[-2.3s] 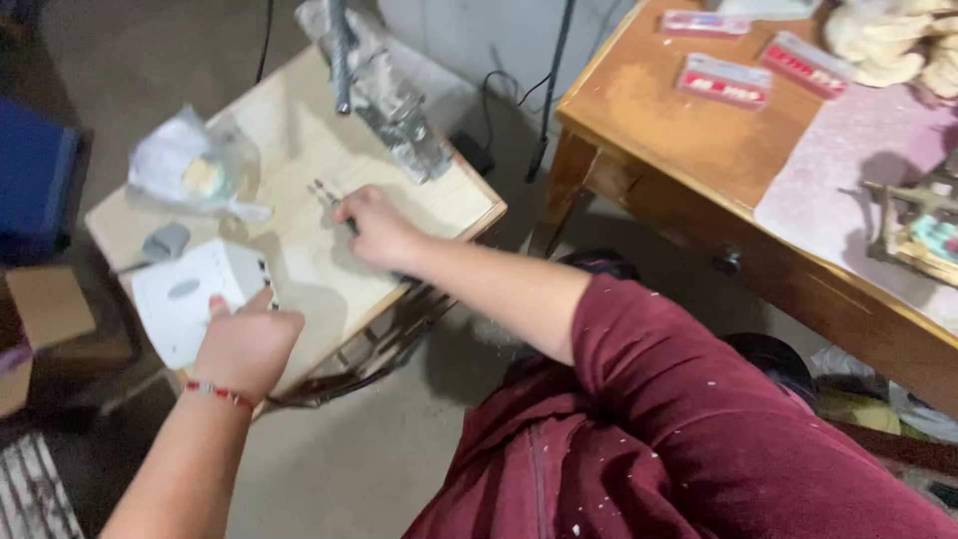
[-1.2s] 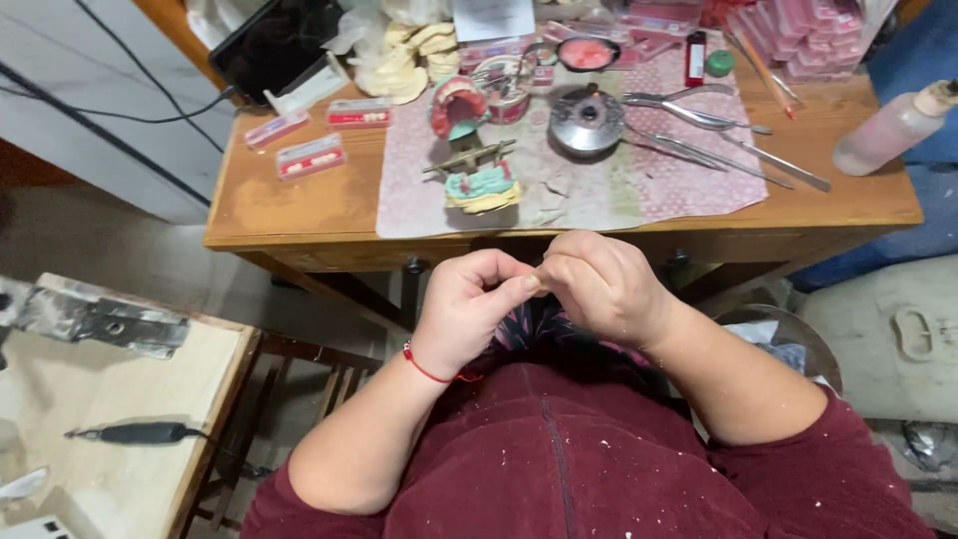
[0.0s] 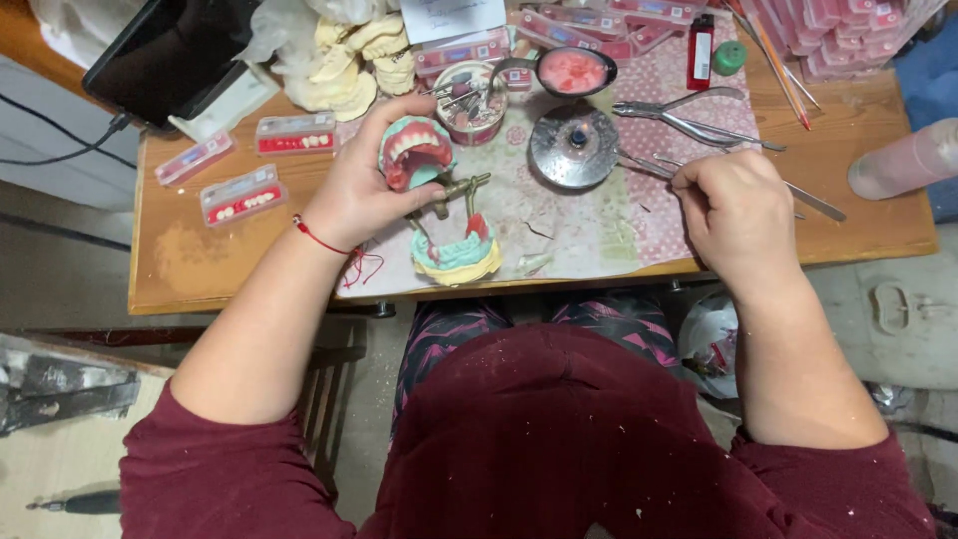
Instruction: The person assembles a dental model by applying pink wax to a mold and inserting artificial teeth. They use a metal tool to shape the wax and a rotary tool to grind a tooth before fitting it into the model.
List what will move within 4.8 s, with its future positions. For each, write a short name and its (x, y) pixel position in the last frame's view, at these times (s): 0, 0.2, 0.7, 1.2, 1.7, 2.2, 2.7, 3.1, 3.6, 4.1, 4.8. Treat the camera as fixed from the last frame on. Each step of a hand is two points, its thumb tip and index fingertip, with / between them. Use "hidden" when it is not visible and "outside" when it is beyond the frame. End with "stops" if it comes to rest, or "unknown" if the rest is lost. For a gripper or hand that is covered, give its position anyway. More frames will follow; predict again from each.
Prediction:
dental model on hinged articulator: (437, 198) (440, 199) (505, 251) (506, 244) (500, 249) stops
metal wax carving tool: (689, 178) (691, 168) (684, 157) (644, 147) (637, 143) (638, 138) (640, 139) (654, 90) (649, 78) (637, 94) (652, 82)
left hand: (446, 190)/(430, 110) (446, 188)/(424, 119) (497, 225)/(501, 150) (506, 223)/(523, 157) (504, 221)/(513, 160) (507, 224)/(511, 167) (505, 225)/(513, 166) (500, 228)/(509, 169) stops
right hand: (689, 179)/(684, 186) (707, 175)/(672, 160) (654, 147)/(641, 133) (669, 154)/(638, 145) (656, 154)/(630, 143) (663, 154)/(634, 141) (665, 153)/(634, 141) (680, 89)/(653, 96) (674, 83)/(651, 83) (652, 98)/(635, 103) (670, 84)/(649, 84)

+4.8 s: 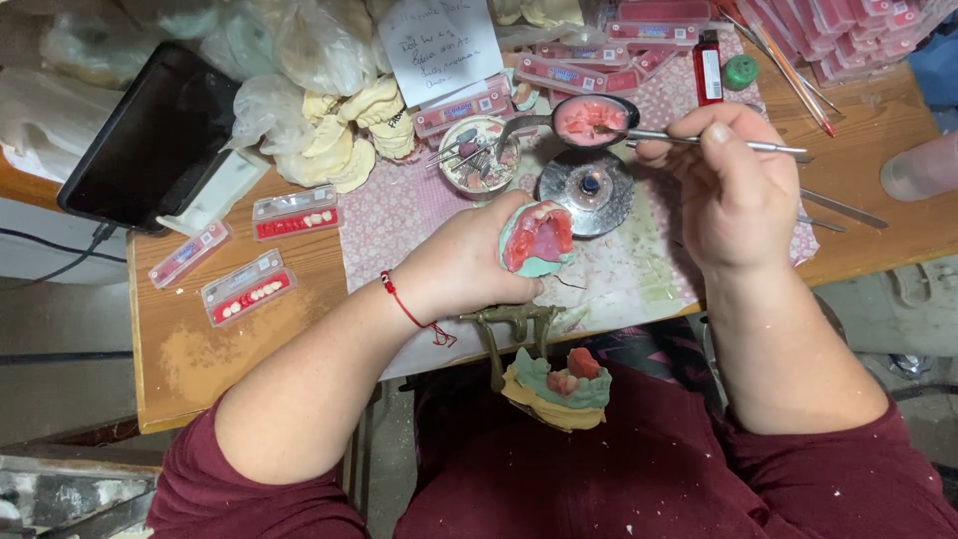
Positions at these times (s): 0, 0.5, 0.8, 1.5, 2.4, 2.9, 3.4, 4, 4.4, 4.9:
metal wax carving tool: (704, 141) (693, 139) (691, 137) (695, 161) (681, 168) (684, 182) (684, 184) (634, 241) (622, 270) (610, 277)
right hand: (709, 129)/(683, 129) (714, 124)/(682, 125) (722, 125)/(681, 124) (694, 157)/(675, 144) (712, 162)/(682, 157) (720, 179)/(676, 172) (719, 181)/(677, 173) (656, 241)/(614, 234) (622, 291)/(598, 263) (602, 289)/(577, 264)

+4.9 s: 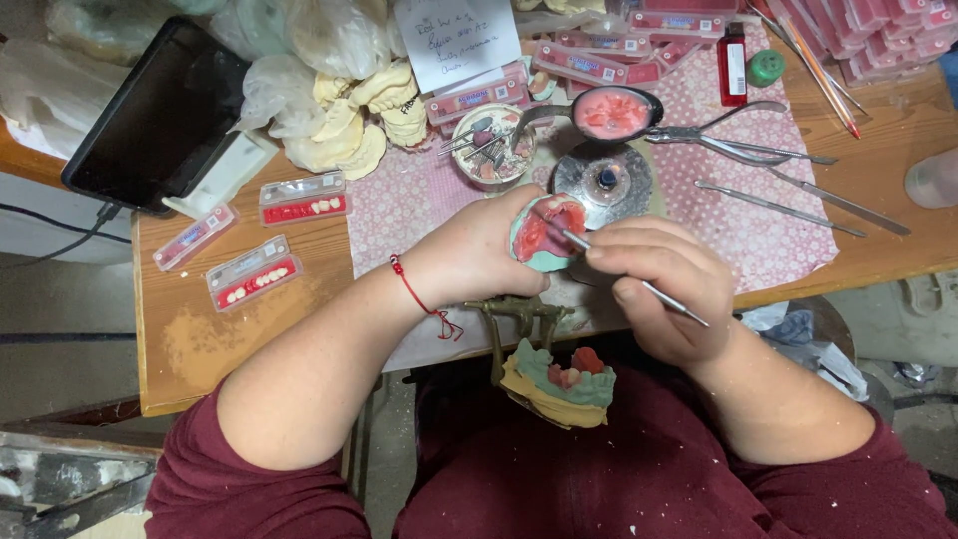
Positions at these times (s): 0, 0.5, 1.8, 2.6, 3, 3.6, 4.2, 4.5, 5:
dental model on hinged articulator: (542, 308) (541, 310) (537, 308) (516, 318) (517, 319) (516, 318) (509, 329) (502, 328) (497, 330)
metal wax carving tool: (627, 273) (644, 279) (748, 173) (704, 206) stops
small white artificial tooth: hidden hidden hidden hidden hidden hidden hidden (593, 254) (532, 259)
left hand: (552, 280)/(560, 215) (552, 283)/(559, 215) (539, 283)/(547, 229) (534, 294)/(554, 231) (531, 295)/(554, 233) (533, 297)/(555, 230) (513, 310)/(574, 237) (511, 309)/(566, 246) (512, 310)/(546, 257)
right hand: (617, 285)/(591, 258) (636, 293)/(609, 266) (742, 164)/(725, 155) (640, 241)/(641, 234) (631, 236)/(632, 230) (717, 211)/(708, 210) (666, 241)/(671, 241) (601, 248)/(600, 245) (545, 271)/(543, 248)

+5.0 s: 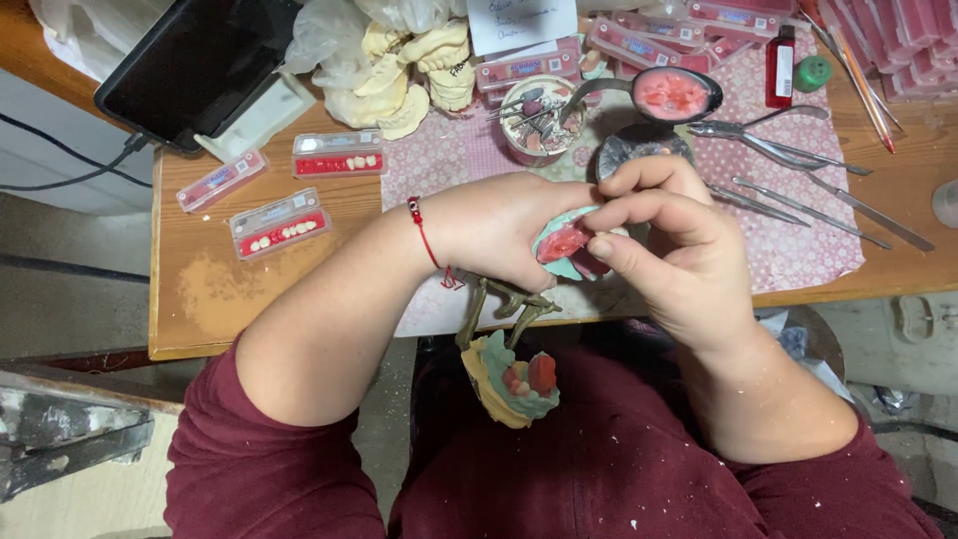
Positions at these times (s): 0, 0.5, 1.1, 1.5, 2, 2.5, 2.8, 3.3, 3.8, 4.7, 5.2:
left hand: (547, 283)/(587, 234) (545, 279)/(587, 233) (546, 279)/(582, 236) (554, 275)/(573, 242) (543, 275)/(592, 239) (549, 281)/(576, 228) (548, 280)/(601, 212) (548, 279)/(586, 221) (544, 273)/(580, 221) (545, 274)/(579, 220) (544, 269)/(604, 212)
right hand: (594, 242)/(595, 219) (586, 243)/(592, 227) (592, 243)/(587, 230) (590, 239)/(586, 229) (593, 249)/(586, 227) (594, 239)/(593, 222) (590, 246)/(605, 223) (591, 236)/(595, 229) (593, 234)/(591, 230) (594, 240)/(600, 206) (709, 279)/(652, 253)

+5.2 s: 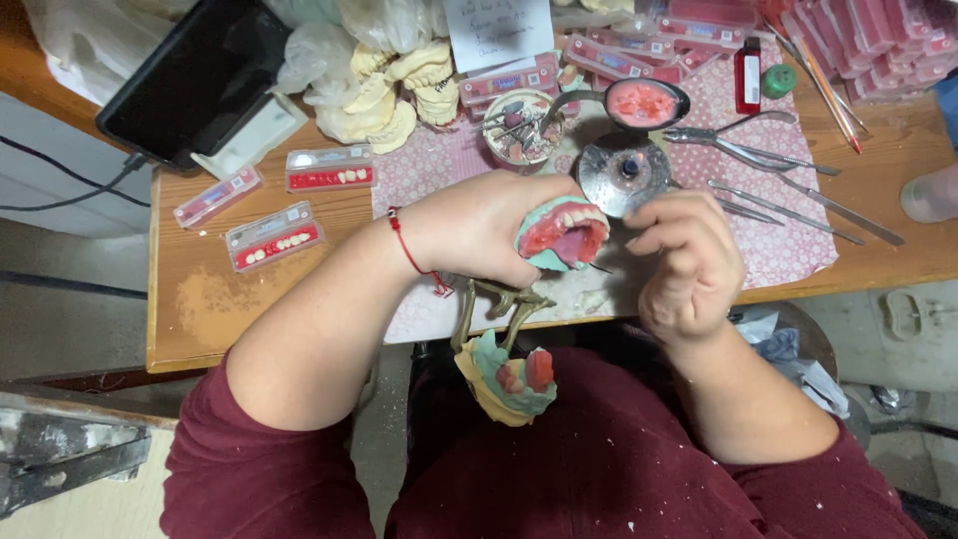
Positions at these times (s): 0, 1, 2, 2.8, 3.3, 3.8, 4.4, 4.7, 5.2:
dental model on hinged articulator: (525, 299) (584, 315) (603, 299) (599, 296) (594, 296) (594, 298) (597, 296) (605, 298) (615, 312)
small white artificial tooth: (564, 222) (580, 322) (587, 311) (587, 308) (576, 307) (576, 313) (579, 310) (588, 310) (623, 324)
left hand: (528, 270)/(582, 214) (587, 239)/(643, 235) (568, 336)/(576, 321) (570, 327)/(579, 312) (566, 316)/(559, 306) (567, 306)/(551, 309) (571, 307)/(552, 307) (584, 313)/(563, 310) (607, 326)/(606, 284)
right hand: (678, 271)/(629, 251) (587, 396)/(636, 207) (599, 383)/(610, 222) (592, 382)/(603, 224) (589, 379)/(599, 225) (583, 379)/(598, 226) (584, 377)/(602, 222) (608, 380)/(603, 224) (659, 387)/(604, 234)

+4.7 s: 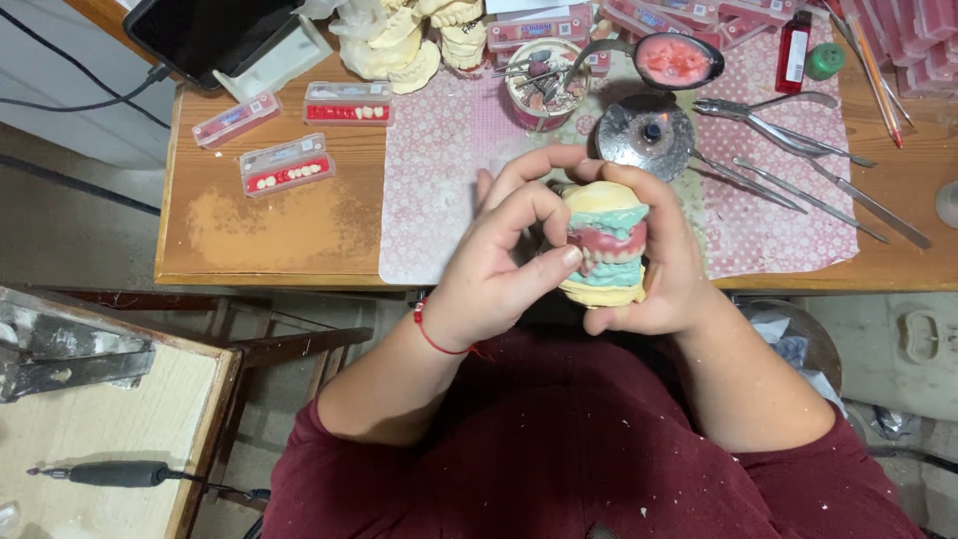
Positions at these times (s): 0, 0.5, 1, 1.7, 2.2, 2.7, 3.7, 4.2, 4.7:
dental model on hinged articulator: (603, 244) (611, 259) (613, 261) (623, 257) (624, 255) (630, 264) (512, 220) (506, 215) (510, 210)
small white artificial tooth: (584, 253) (617, 266) (619, 267) (617, 260) (615, 260) (640, 259) (496, 214) (485, 198) (484, 191)
left hand: (579, 255)/(558, 251) (599, 268)/(604, 223) (610, 267)/(618, 221) (602, 270)/(659, 211) (598, 272)/(656, 215) (598, 254)/(650, 200) (478, 214)/(490, 149) (486, 211)/(477, 206) (491, 198)/(475, 188)
right hand: (596, 330)/(612, 172) (646, 340)/(613, 185) (634, 339)/(610, 192) (626, 333)/(613, 193) (626, 332)/(613, 188) (683, 324)/(626, 190) (514, 287)/(551, 135) stops

